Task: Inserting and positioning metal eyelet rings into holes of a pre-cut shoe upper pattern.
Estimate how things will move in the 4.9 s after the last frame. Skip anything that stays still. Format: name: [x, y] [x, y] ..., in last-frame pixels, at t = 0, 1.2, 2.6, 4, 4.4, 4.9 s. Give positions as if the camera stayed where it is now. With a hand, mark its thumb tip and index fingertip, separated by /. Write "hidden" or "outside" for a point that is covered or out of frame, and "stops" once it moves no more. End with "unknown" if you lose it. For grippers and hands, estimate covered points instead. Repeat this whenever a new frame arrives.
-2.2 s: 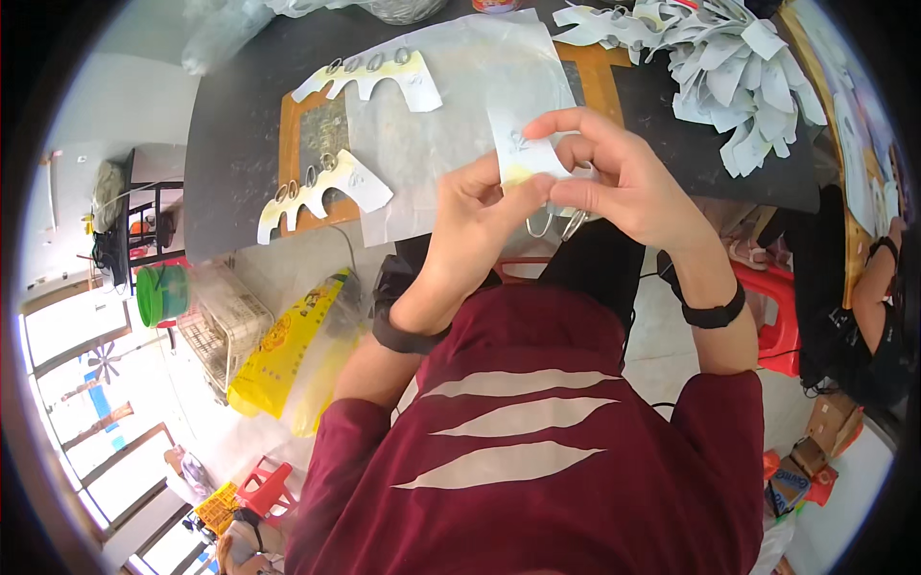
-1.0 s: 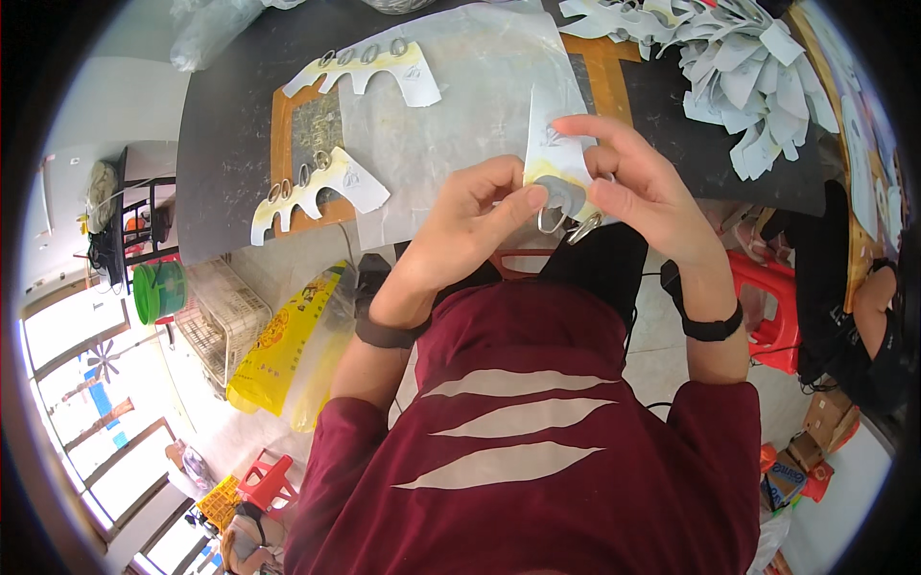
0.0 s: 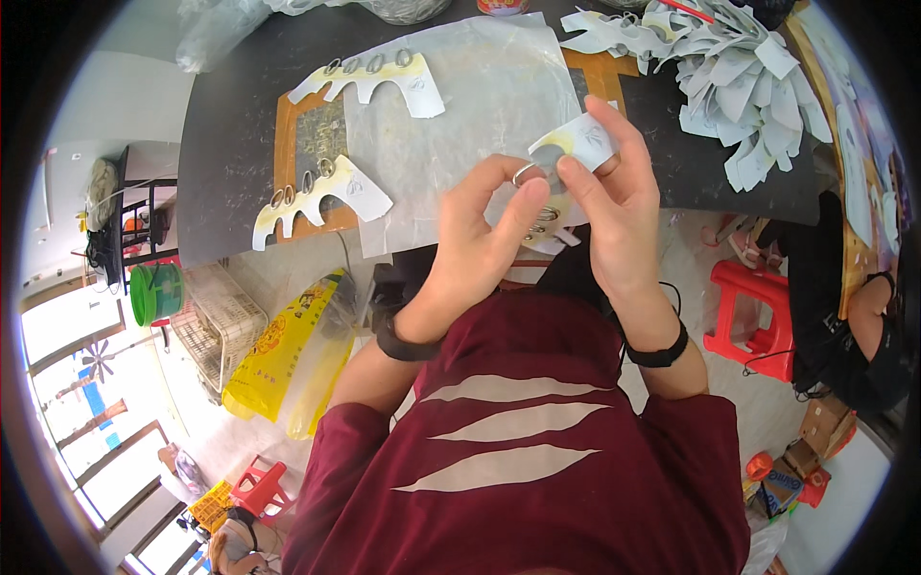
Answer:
white shoe upper piece with metal rings: [558, 170] [560, 244] [567, 238] [566, 173] stops
left hand: [543, 189]/[536, 188] [559, 227]/[533, 234] [556, 207]/[546, 209] [564, 167]/[546, 182] [551, 159]/[541, 183] [547, 178]/[556, 194]
right hand: [556, 168]/[582, 104] [581, 208]/[587, 202] [578, 180]/[580, 193] [578, 192]/[609, 157] [570, 187]/[588, 154] [561, 192]/[589, 151]

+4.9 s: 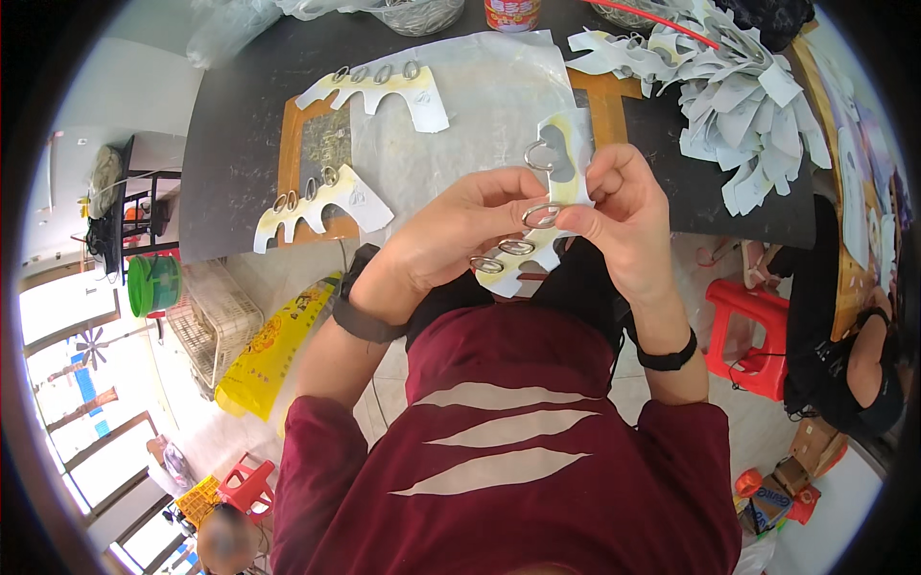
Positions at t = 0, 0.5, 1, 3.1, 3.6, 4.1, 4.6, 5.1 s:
white shoe upper piece with metal rings: [563, 198] [577, 202] [567, 188] [539, 192] [537, 189] [544, 211] [557, 187] [548, 196]
left hand: [546, 200]/[554, 215] [554, 198]/[543, 162] [544, 206]/[539, 135] [527, 167]/[521, 170] [531, 180]/[524, 180] [537, 207]/[529, 187] [541, 199]/[554, 171] [521, 184]/[564, 149]
right hand: [559, 213]/[588, 174] [585, 189]/[602, 143] [569, 185]/[583, 140] [553, 191]/[566, 139] [549, 195]/[561, 140] [567, 220]/[582, 152] [575, 197]/[601, 133] [566, 174]/[590, 111]

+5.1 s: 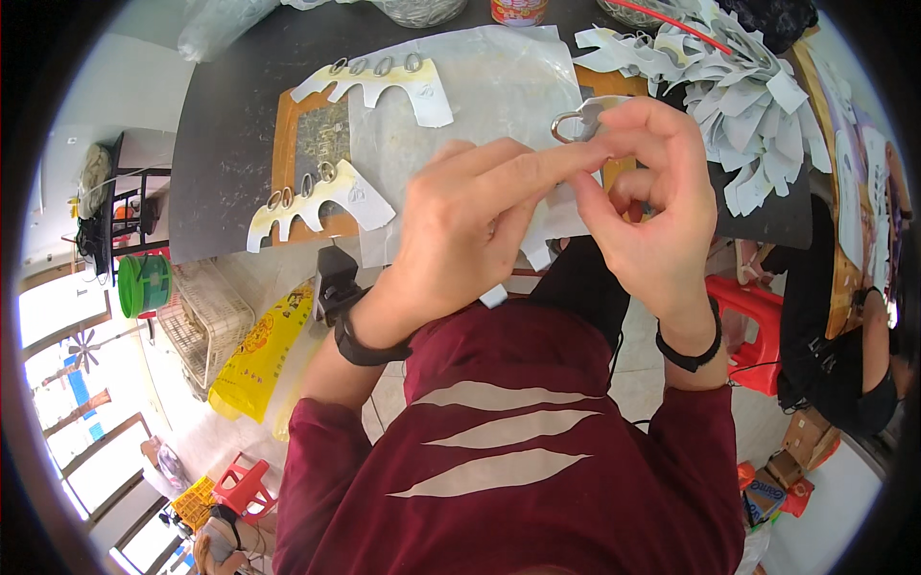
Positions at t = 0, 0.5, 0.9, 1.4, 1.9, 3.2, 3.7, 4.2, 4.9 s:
white shoe upper piece with metal rings: [564, 198] [559, 187] [563, 159] [570, 165] [575, 175] [564, 195] stops
left hand: [535, 185]/[583, 150] [548, 174]/[581, 147] [532, 165]/[559, 131] [537, 176]/[577, 145] [524, 164]/[520, 119] [544, 174]/[541, 171] [553, 177]/[554, 173] stops
right hand: [582, 175]/[612, 114] [571, 165]/[619, 109] [552, 176]/[607, 155] [551, 190]/[595, 152] [582, 168]/[615, 128] [585, 195]/[596, 143] [577, 194]/[587, 162] [583, 192]/[597, 190] [570, 202]/[578, 172]

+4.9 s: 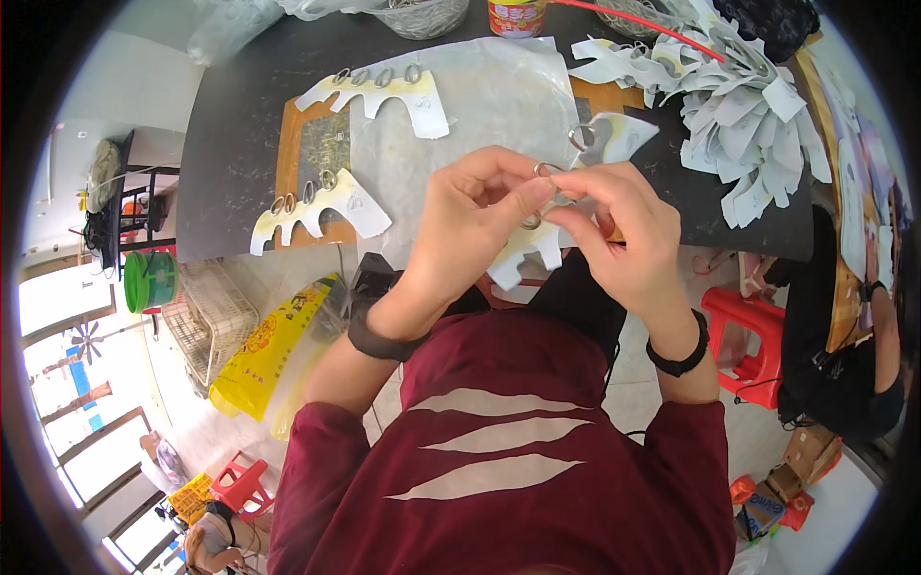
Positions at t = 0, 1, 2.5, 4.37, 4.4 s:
white shoe upper piece with metal rings: [558, 204] [583, 234] [592, 244] [514, 171] [517, 167]
left hand: [546, 185]/[547, 178] [581, 209]/[580, 210] [584, 224]/[581, 228] [481, 220]/[489, 207] [470, 227]/[480, 210]
right hand: [558, 213]/[565, 184] [579, 236]/[588, 238] [581, 259]/[584, 246] [574, 157]/[539, 115] [574, 154]/[541, 115]

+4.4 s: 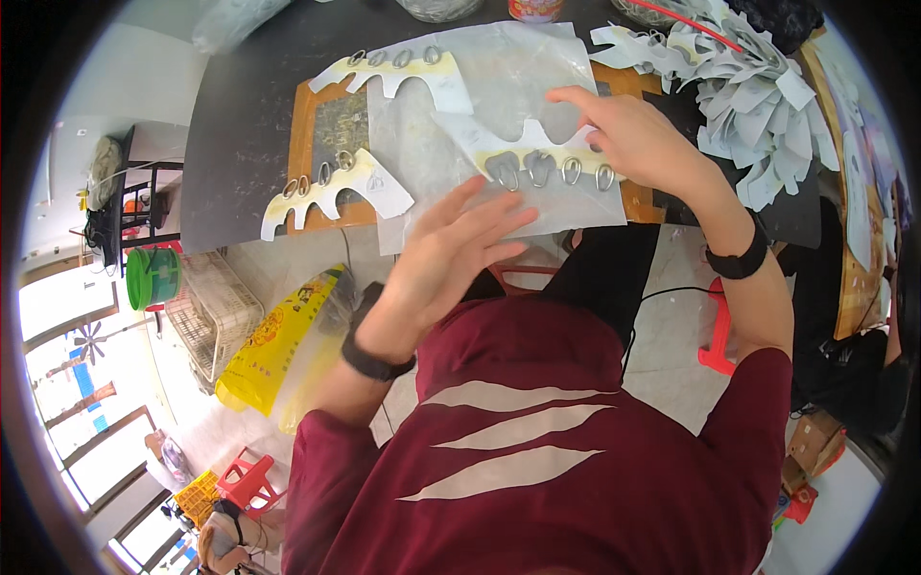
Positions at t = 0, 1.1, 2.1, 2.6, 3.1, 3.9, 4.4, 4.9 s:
white shoe upper piece with metal rings: [537, 149] [538, 154] [542, 142] [540, 134] [538, 134] [537, 119] [532, 122] [569, 161]
left hand: [495, 207]/[502, 191] [534, 159]/[536, 143] [529, 148]/[525, 143] [529, 139]/[518, 140] [523, 137]/[508, 126] [518, 135]/[511, 120] [519, 140]/[501, 118] [555, 175]/[548, 141]
right hand: [594, 137]/[560, 98] [554, 161]/[555, 140] [560, 143]/[556, 119] [561, 135]/[554, 112] [557, 130]/[548, 109] [559, 125]/[555, 117] [551, 132]/[558, 119] [589, 164]/[564, 131]

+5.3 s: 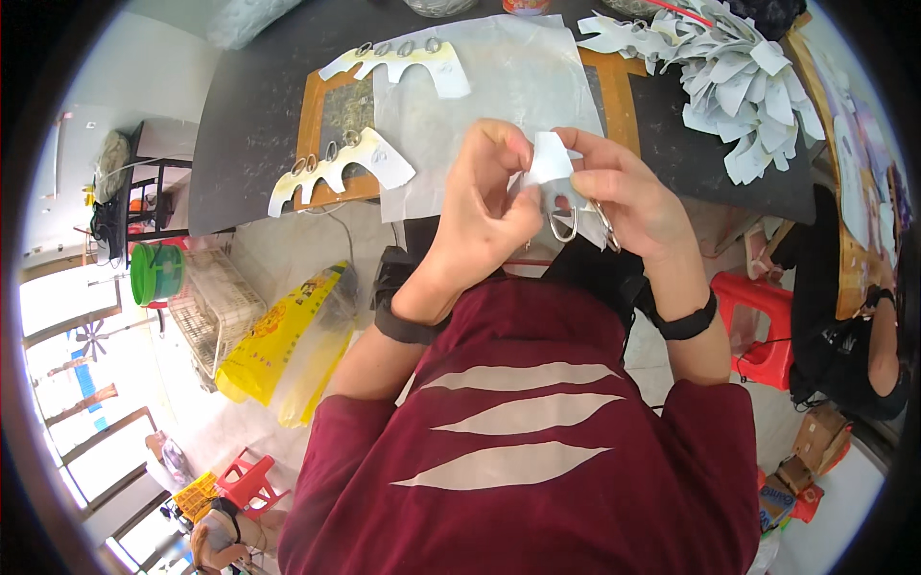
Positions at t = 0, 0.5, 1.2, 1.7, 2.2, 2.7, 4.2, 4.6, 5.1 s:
white shoe upper piece with metal rings: [554, 175] [555, 182] [564, 196] [567, 185] [553, 192] [577, 145] [550, 169] [550, 165] [549, 160]
left hand: [538, 196]/[528, 149] [556, 193]/[544, 146] [561, 208]/[560, 166] [560, 202]/[551, 132] [551, 228]/[549, 120] [498, 171]/[495, 143] [545, 185]/[538, 178] [550, 183]/[535, 180] [539, 176]/[543, 159]
right hand: [580, 176]/[539, 143] [581, 177]/[545, 144] [584, 208]/[565, 158] [590, 190]/[565, 151] [564, 194]/[544, 136] [583, 137]/[594, 102] [569, 171]/[558, 128] [572, 170]/[561, 111] [569, 152]/[574, 81]

